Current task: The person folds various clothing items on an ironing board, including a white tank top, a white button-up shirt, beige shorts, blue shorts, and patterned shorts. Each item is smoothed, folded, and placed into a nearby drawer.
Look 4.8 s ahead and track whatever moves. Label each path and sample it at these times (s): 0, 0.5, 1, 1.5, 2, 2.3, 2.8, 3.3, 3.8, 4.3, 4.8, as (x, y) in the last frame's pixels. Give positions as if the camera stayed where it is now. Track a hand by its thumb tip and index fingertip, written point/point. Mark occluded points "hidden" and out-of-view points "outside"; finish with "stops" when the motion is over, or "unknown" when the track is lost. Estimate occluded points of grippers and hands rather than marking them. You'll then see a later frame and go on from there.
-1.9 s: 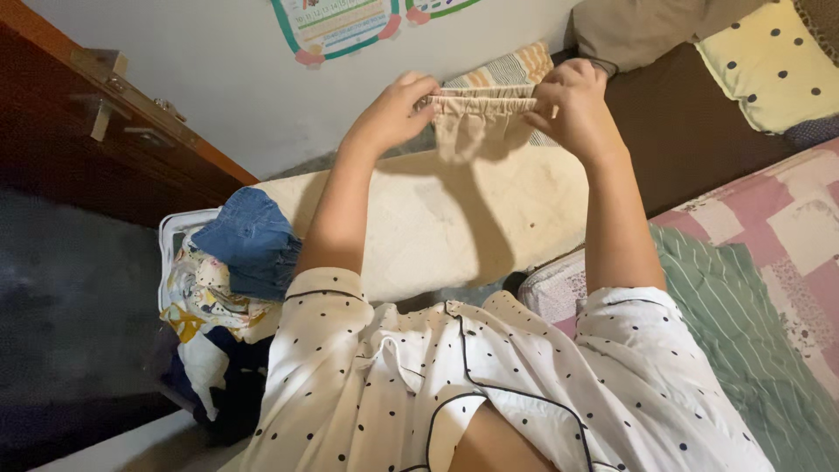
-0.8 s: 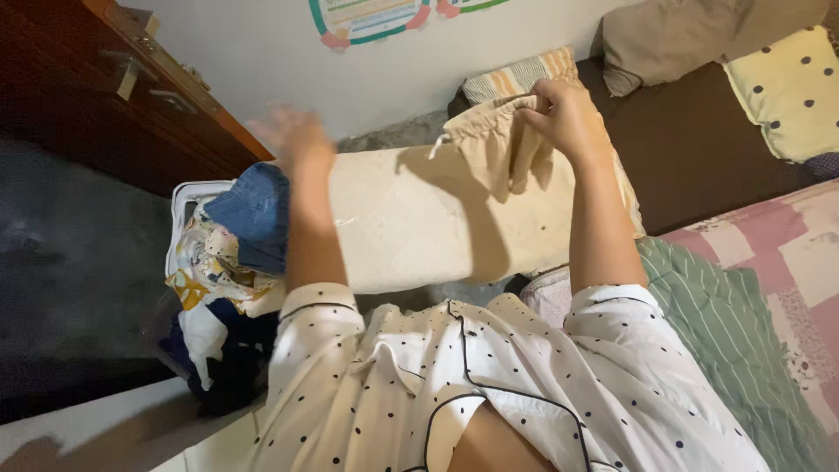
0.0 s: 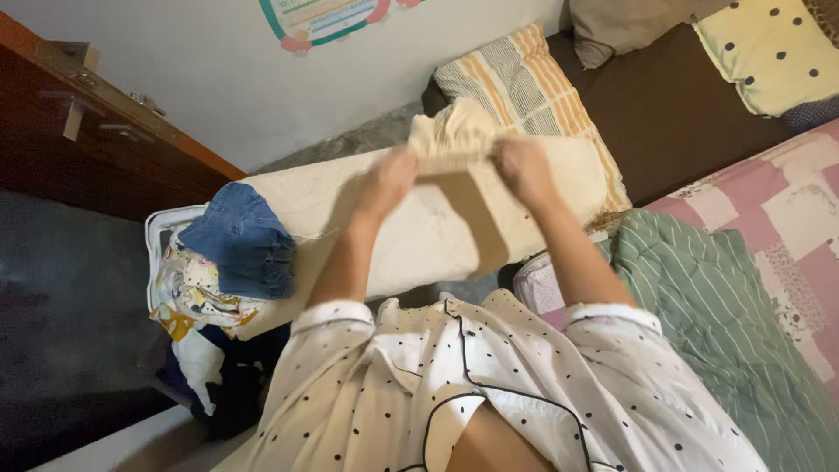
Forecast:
beige shorts: (456, 138) (444, 207) (437, 204) (342, 234) outside outside outside outside outside hidden hidden
blue denim shorts: (241, 241) (241, 241) (241, 241) (241, 241) (241, 241) (241, 241) (241, 241) (241, 241) (241, 241) (308, 241) (466, 203)
left hand: (408, 171)/(411, 167) (412, 200)/(398, 185) (424, 212)/(405, 211) (325, 261)/(307, 247) outside outside outside outside (297, 290)/(291, 285) (351, 266)/(290, 236) (458, 215)/(454, 190)
right hand: (494, 163)/(495, 161) (473, 197)/(483, 176) (457, 200)/(477, 193) (363, 226)/(353, 202) outside outside outside (226, 423)/(203, 416) (333, 293)/(314, 274) (328, 216)/(325, 197) (508, 167)/(503, 169)

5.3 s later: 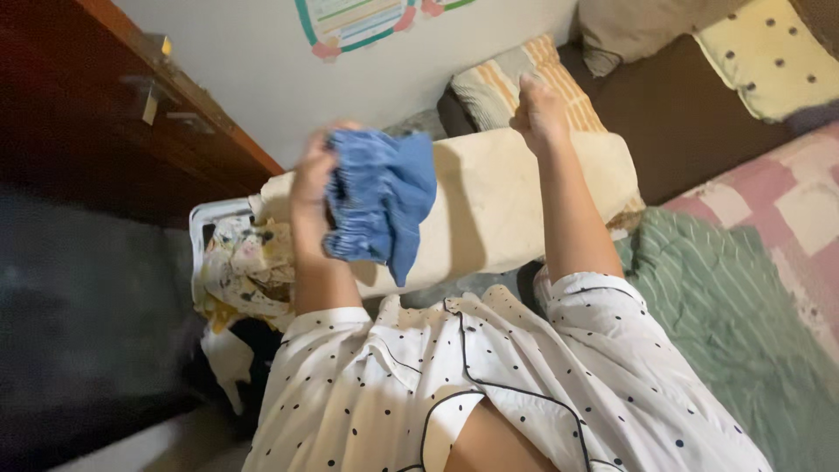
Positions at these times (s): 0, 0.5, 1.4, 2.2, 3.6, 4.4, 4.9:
blue denim shorts: (378, 199) (291, 120) (406, 93) (492, 116) (505, 146) stops
left hand: (348, 148)/(363, 132) (206, 112)/(230, 82) (389, 72)/(389, 52) (342, 237)/(334, 232) (359, 271)/(364, 269) (350, 266)/(361, 255) (318, 166)/(331, 196)
right hand: (526, 79)/(531, 101) (426, 258)/(428, 254) (452, 102)/(461, 49) (512, 88)/(536, 53) (362, 259)/(356, 249) (233, 185)/(270, 225) (380, 229)/(371, 195)

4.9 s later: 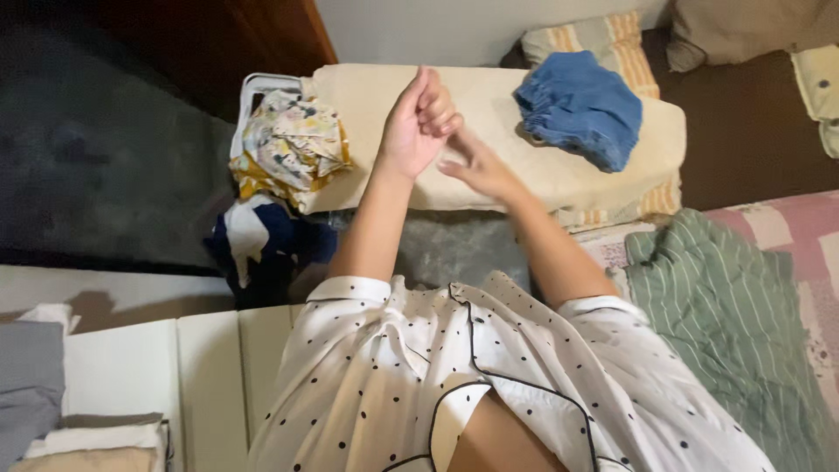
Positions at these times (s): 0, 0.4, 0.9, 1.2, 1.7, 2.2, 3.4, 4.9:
blue denim shorts: (581, 109) (581, 109) (581, 109) (581, 109) (581, 109) (581, 109) (581, 109) (501, 126)
left hand: (412, 68)/(415, 106) (524, 168)/(516, 140) (438, 69)/(440, 103) (477, 97)/(489, 92) (406, 60)/(411, 103) (438, 110)/(482, 119) (296, 243)/(272, 226) (489, 100)/(506, 110)
right hand: (447, 157)/(446, 120) (547, 40)/(538, 63) (468, 138)/(467, 137) (548, 41)/(543, 73) (472, 135)/(470, 130) (475, 71)/(476, 91) (365, 174)/(362, 170) (511, 130)/(515, 116)

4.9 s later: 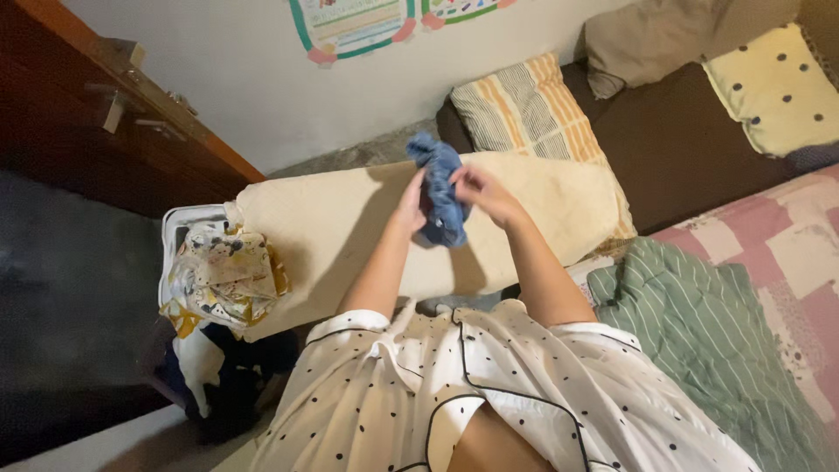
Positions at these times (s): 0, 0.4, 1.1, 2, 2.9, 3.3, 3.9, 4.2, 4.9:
blue denim shorts: (440, 193) (455, 150) (455, 224) (462, 216) (475, 238) stops
left hand: (427, 165)/(447, 169) (449, 153)/(456, 139) (404, 171)/(411, 170) (426, 265)/(430, 243) (484, 255)/(475, 206) (482, 258)/(475, 211) (434, 120)/(441, 142) (391, 1)/(393, 32) (378, 59)/(380, 70)
right hand: (451, 193)/(453, 178) (457, 162)/(469, 130) (519, 169)/(505, 158) (502, 269)/(490, 247) (445, 175)/(461, 174) (473, 62)/(469, 75) outside/(492, 12) (456, 69)/(458, 55) (500, 36)/(496, 43)

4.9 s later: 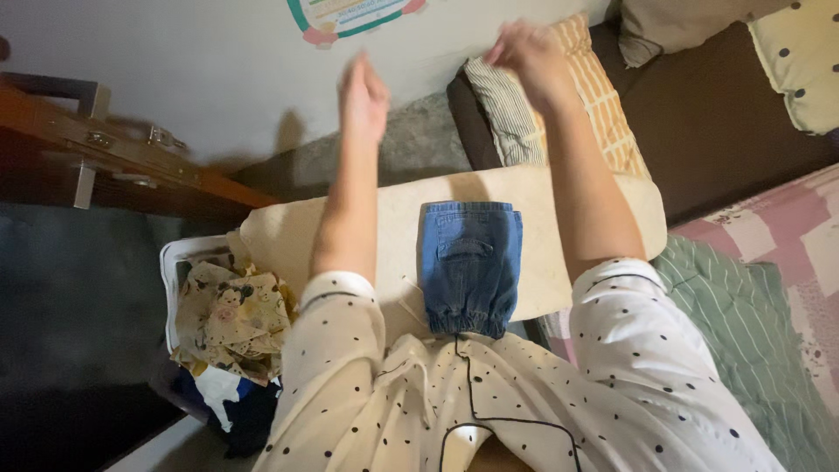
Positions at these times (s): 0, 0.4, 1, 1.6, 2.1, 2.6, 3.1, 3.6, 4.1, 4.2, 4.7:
blue denim shorts: (471, 267) (471, 267) (471, 267) (473, 266) (470, 259) (464, 245) (470, 223) (448, 232) (374, 317) (331, 366) outside
left hand: (363, 58)/(365, 72) (324, 62)/(308, 54) (316, 93)/(294, 51) (299, 211)/(281, 180) (418, 271)/(414, 264) (425, 280)/(434, 254) (439, 205)/(425, 210) (443, 246)/(445, 252) (354, 329)/(347, 307) (309, 390)/(298, 364) outside
right hand: (508, 39)/(502, 47) (552, 90)/(564, 76) (512, 199)/(513, 180) (510, 239)/(512, 226) (509, 272)/(536, 253) (507, 281)/(496, 263) (512, 213)/(525, 210) (449, 229)/(461, 192) (378, 302)/(381, 297) (331, 353)/(332, 335) outside

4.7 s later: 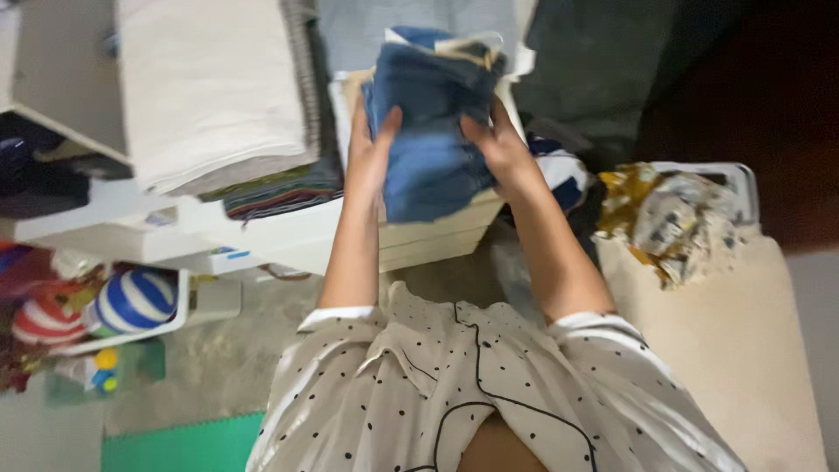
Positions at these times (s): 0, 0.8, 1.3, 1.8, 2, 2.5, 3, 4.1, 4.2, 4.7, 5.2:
blue denim shorts: (433, 125) (373, 111) (391, 123) (391, 123) (391, 123) hidden hidden hidden hidden hidden hidden
white cartoon-patterned shorts: (688, 223) (688, 223) (688, 223) (690, 269) (783, 301) (824, 468) outside outside outside outside outside
left hand: (398, 113)/(369, 87) (394, 101)/(380, 67) (655, 210)/(673, 176) (682, 270)/(694, 228) (684, 270)/(693, 241) outside outside outside outside outside outside
right hand: (467, 120)/(477, 95) (423, 123)/(440, 95) (661, 219)/(678, 207) (753, 278)/(740, 273) outside outside outside outside outside outside outside

